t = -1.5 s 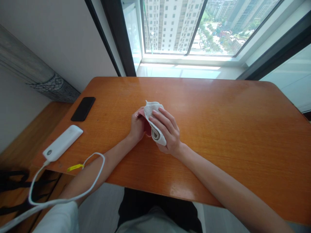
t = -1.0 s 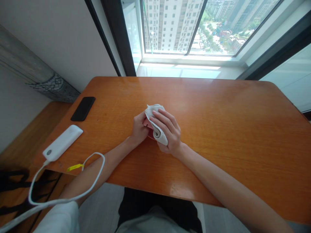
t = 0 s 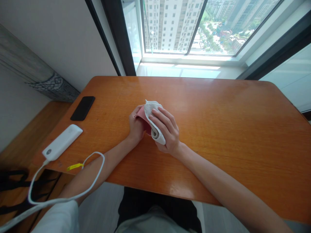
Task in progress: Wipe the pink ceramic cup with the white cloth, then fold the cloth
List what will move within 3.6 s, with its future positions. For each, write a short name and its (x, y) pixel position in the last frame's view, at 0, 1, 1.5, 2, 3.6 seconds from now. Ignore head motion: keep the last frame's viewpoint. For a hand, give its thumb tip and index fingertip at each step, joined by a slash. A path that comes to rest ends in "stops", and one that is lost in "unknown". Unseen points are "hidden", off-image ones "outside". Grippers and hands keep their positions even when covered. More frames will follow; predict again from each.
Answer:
right hand: (154, 137)/(151, 118) (151, 134)/(150, 115) (156, 127)/(158, 113) (151, 135)/(150, 117) (150, 135)/(149, 118)

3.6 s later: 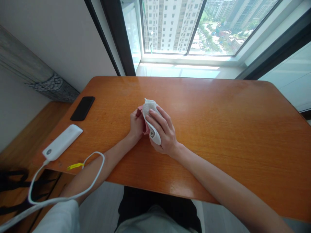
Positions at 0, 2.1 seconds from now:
white cloth: (151, 120) (157, 117)

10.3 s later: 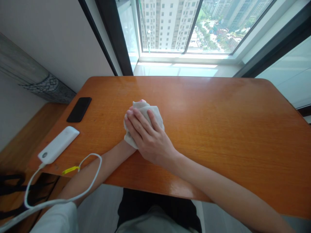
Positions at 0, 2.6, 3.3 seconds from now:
pink ceramic cup: hidden (142, 106) (166, 134)
white cloth: (144, 122) (168, 122) (160, 150)
left hand: (152, 123)/(141, 110) (141, 107)/(144, 107) (163, 128)/(163, 120)
right hand: (138, 136)/(124, 119) (182, 112)/(171, 112) (169, 120)/(158, 126)

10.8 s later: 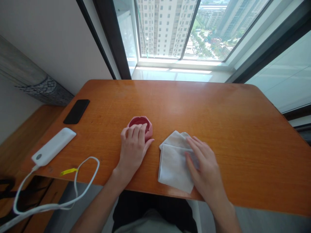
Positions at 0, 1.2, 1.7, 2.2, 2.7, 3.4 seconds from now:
white cloth: (177, 162) (191, 174) hidden (170, 170) (170, 156) (173, 149)
right hand: (185, 154)/(186, 136) (222, 189)/(217, 186) unknown

